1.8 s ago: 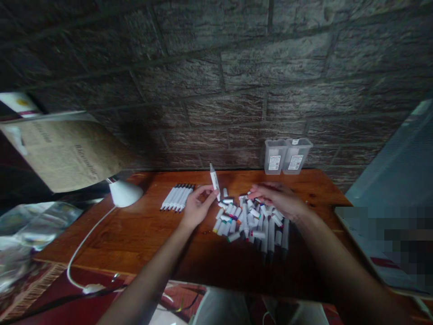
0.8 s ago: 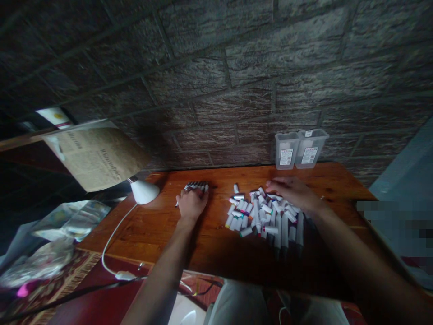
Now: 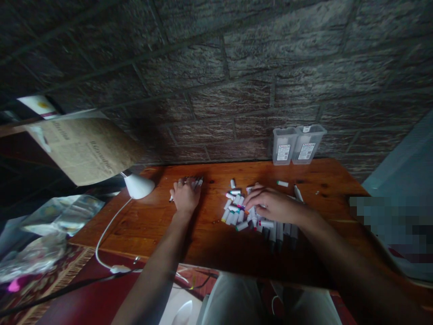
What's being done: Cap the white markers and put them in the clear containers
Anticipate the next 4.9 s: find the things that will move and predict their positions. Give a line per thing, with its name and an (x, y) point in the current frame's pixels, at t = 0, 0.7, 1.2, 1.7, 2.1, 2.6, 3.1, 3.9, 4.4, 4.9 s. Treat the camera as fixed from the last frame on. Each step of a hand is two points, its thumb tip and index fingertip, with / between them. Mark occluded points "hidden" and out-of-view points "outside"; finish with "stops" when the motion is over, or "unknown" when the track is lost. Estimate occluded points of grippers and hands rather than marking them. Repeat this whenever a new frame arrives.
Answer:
white marker: hidden (249, 209) (261, 173) (261, 177) (262, 174) (254, 171) (233, 184) (208, 184) (213, 189) (200, 180)
left hand: (198, 184)/(193, 181) (216, 184)/(215, 179) (220, 183)/(220, 184) (219, 183)/(220, 184) (218, 182)/(218, 183) (219, 183)/(219, 182) (227, 187)/(225, 179) (211, 179)/(208, 176) (214, 183)/(212, 183) (221, 186)/(218, 187)
right hand: (256, 206)/(244, 214) (255, 208)/(244, 211) (261, 172)/(262, 170) (264, 170)/(263, 164) (263, 177)/(260, 164) (251, 185)/(250, 186) (243, 194)/(244, 195) (248, 186)/(249, 191) stops

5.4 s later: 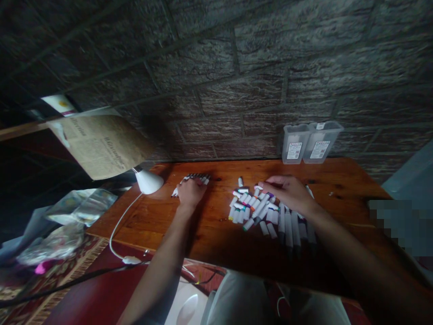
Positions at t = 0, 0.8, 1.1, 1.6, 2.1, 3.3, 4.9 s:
left hand: (204, 185)/(202, 186) (205, 183)/(182, 176) (203, 183)/(180, 178) (201, 179)/(182, 177) (192, 178)/(178, 180) (194, 180)/(181, 180) (198, 181)/(186, 179)
right hand: (261, 184)/(260, 191) (262, 183)/(260, 190) (261, 185)/(261, 191) (260, 186)/(261, 193) (260, 186)/(261, 194) (261, 186)/(262, 195) (293, 170)/(291, 174)

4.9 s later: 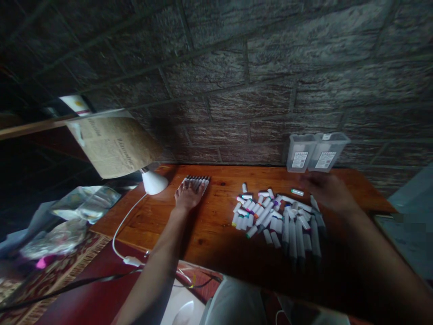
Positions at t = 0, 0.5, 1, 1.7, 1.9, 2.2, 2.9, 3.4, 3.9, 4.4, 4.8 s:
white marker: (302, 206) (302, 206) (304, 203) (290, 181) (291, 180) (294, 179) (295, 176) (290, 180) (277, 181) (270, 180) (242, 169)
right hand: (300, 179)/(297, 183) (313, 199)/(317, 207) (300, 205)/(300, 209) (295, 182)/(290, 180) unknown

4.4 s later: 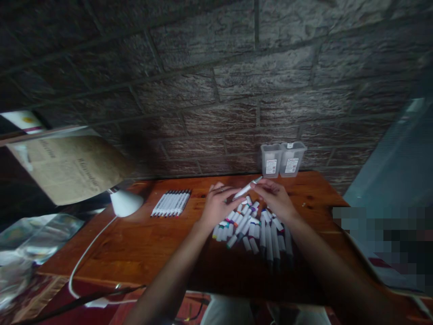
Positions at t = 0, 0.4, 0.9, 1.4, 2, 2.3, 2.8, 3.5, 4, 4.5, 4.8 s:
white marker: (245, 190) (217, 182) (190, 199) (190, 201) stops
white marker: (243, 223) (243, 223) (243, 223) (243, 223) (243, 223) (243, 223) (243, 223) (243, 226) (243, 225) (243, 223) (245, 204)
left hand: (244, 200)/(243, 192) (217, 189)/(218, 187) (189, 203)/(189, 203) (188, 202)/(186, 206) (187, 204)/(185, 206) (187, 204)/(184, 206) (187, 204)/(185, 205) (208, 204)/(210, 205) (211, 208)/(213, 210) (175, 194)/(176, 192) (193, 199)/(195, 199)
right hand: (252, 186)/(253, 187) (251, 187)/(251, 185) (249, 191)/(248, 196) (250, 190)/(249, 196) (250, 190)/(251, 197) (251, 190)/(252, 195) (255, 201)/(249, 202) (246, 226)/(238, 229) (245, 229)/(236, 229) (246, 224)/(236, 226) (244, 201)/(246, 191)

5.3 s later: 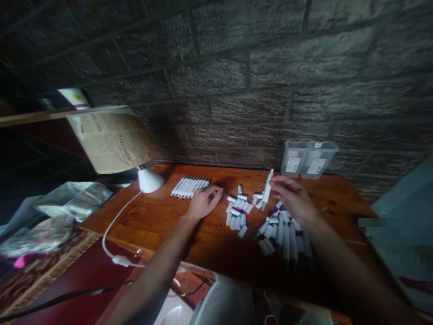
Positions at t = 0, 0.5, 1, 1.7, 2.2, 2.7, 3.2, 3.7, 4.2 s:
white marker: (267, 189) (268, 187) (276, 181) (260, 178) (221, 176) (211, 183) (210, 183) (208, 185) (206, 187)
left hand: (222, 191)/(223, 191) (223, 191)/(224, 191) (223, 191)/(224, 192) (255, 185)/(254, 179) (224, 173)/(222, 171) (212, 184)/(207, 187) (210, 184)/(205, 185) (212, 182)/(208, 184) (234, 187)/(228, 194)
right hand: (271, 183)/(271, 181) (271, 187)/(266, 178) (269, 182)/(268, 175) (258, 195)/(257, 193) (261, 189)/(258, 192) (261, 191)/(258, 195) (270, 189)/(267, 190) (269, 205)/(262, 204) (265, 223)/(254, 225)

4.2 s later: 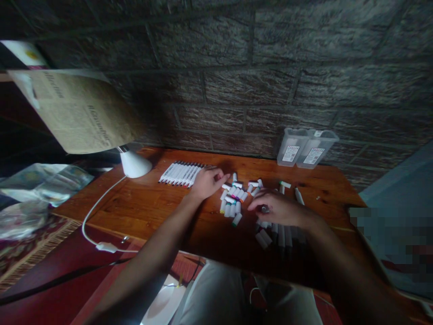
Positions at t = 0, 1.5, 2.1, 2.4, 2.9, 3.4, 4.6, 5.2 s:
white marker: (261, 215) (264, 182) (257, 178) (247, 179) (209, 173) (208, 174) (203, 175) (203, 175)
white marker: (299, 197) (299, 197) (299, 197) (299, 197) (299, 197) (299, 197) (299, 197) (291, 179)
left hand: (228, 176)/(222, 183) (227, 170)/(221, 179) (243, 181)/(242, 174) (248, 185)/(248, 177) (209, 175)/(207, 178) (207, 175)/(202, 178) (202, 175)/(200, 170) (225, 171)/(224, 174)
right hand: (259, 213)/(248, 215) (266, 178)/(265, 177) (262, 175)/(265, 179) (254, 178)/(255, 180) (260, 178)/(256, 176) (262, 177)/(257, 179) unknown

